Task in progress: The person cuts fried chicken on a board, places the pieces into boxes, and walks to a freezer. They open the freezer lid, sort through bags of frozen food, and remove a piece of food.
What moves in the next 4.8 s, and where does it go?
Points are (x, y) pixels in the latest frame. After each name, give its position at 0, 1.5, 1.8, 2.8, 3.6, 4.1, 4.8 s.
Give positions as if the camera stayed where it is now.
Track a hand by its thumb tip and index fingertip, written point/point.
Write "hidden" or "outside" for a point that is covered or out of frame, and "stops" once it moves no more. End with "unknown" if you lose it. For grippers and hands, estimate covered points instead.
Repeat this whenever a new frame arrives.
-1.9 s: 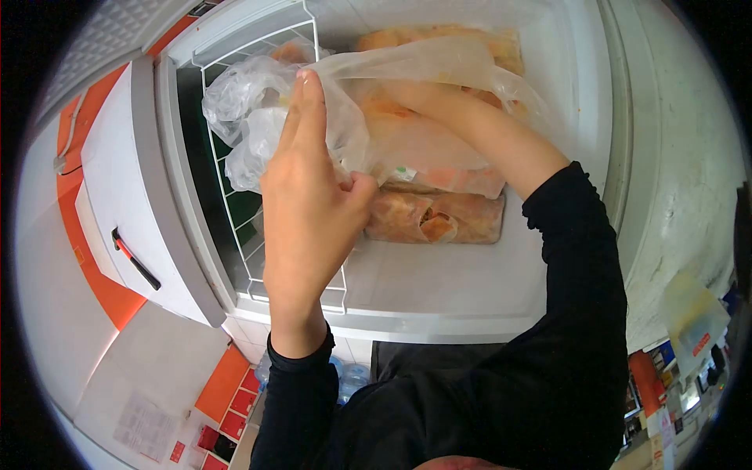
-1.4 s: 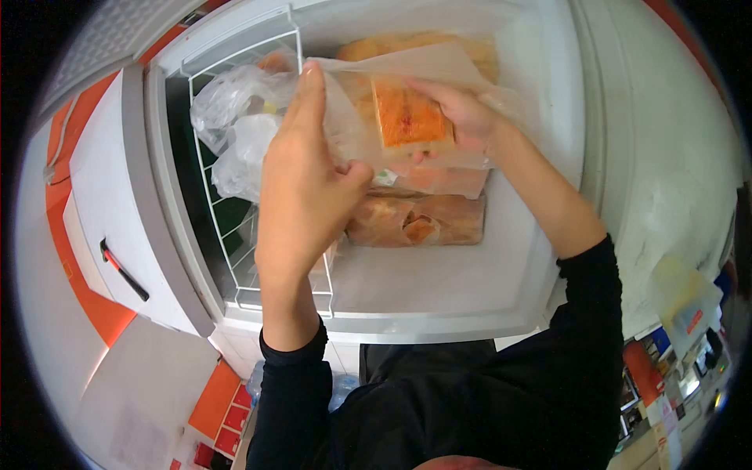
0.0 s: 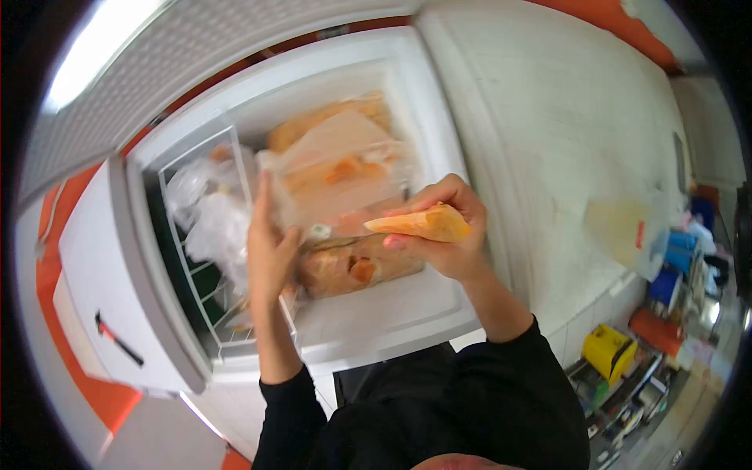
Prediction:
translucent plastic bag: (338, 170) (329, 174) (308, 174) (302, 184) (311, 175) (301, 171) (326, 169)
orange frozen food piece: hidden hidden (304, 169) (618, 236) hidden hidden hidden
left hand: (288, 225)/(264, 170) (276, 213)/(248, 151) (270, 214)/(239, 152) (275, 220)/(240, 161) (285, 220)/(254, 160) (278, 205)/(248, 142) (264, 177)/(257, 113)
right hand: (398, 238)/(430, 204) (602, 265)/(605, 254) (648, 223)/(656, 211) (597, 228)/(613, 214) (287, 172)/(290, 167) (313, 159)/(312, 156) (660, 229)/(667, 222)

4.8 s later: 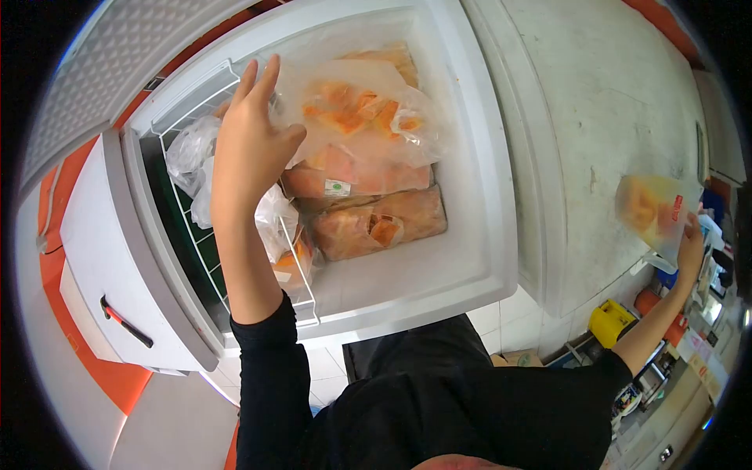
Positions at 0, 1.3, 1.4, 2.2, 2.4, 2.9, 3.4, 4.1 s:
translucent plastic bag: (358, 117) (355, 105) (379, 118) (334, 104) (329, 104) (367, 113) (370, 118) (345, 115)
orange frozen food piece: hidden (449, 128) (632, 171) hidden hidden hidden hidden hidden
orange frozen food piece: hidden hidden hidden (349, 111) (344, 102) (461, 138) hidden hidden
left hand: (282, 128)/(274, 54) (296, 149)/(278, 68) (297, 147)/(288, 67) (315, 153)/(290, 59) (306, 151)/(285, 59) (322, 150)/(308, 54) (304, 152)/(297, 62) (327, 169)/(312, 77)
right hand: (687, 217)/(693, 211) (459, 152)/(447, 119) (623, 196)/(634, 170) (346, 99)/(335, 84) (352, 101)/(338, 78) (497, 150)/(468, 108) (695, 237)/(708, 232) (383, 101)/(373, 90)

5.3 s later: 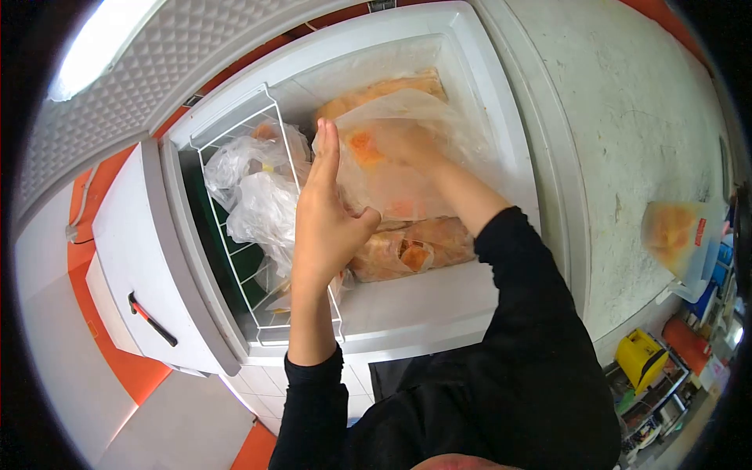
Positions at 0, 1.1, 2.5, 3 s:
translucent plastic bag: (394, 147) (425, 175) (534, 417) (512, 441)
white chest freezer lid: (147, 65) (147, 65) (45, 211) (483, 414)
left hand: (361, 200)/(333, 117) (347, 205)/(323, 131) unknown
right hand: (368, 137)/(371, 124) (721, 315)/(728, 317) (538, 420)/(545, 418) (523, 423)/(527, 420)

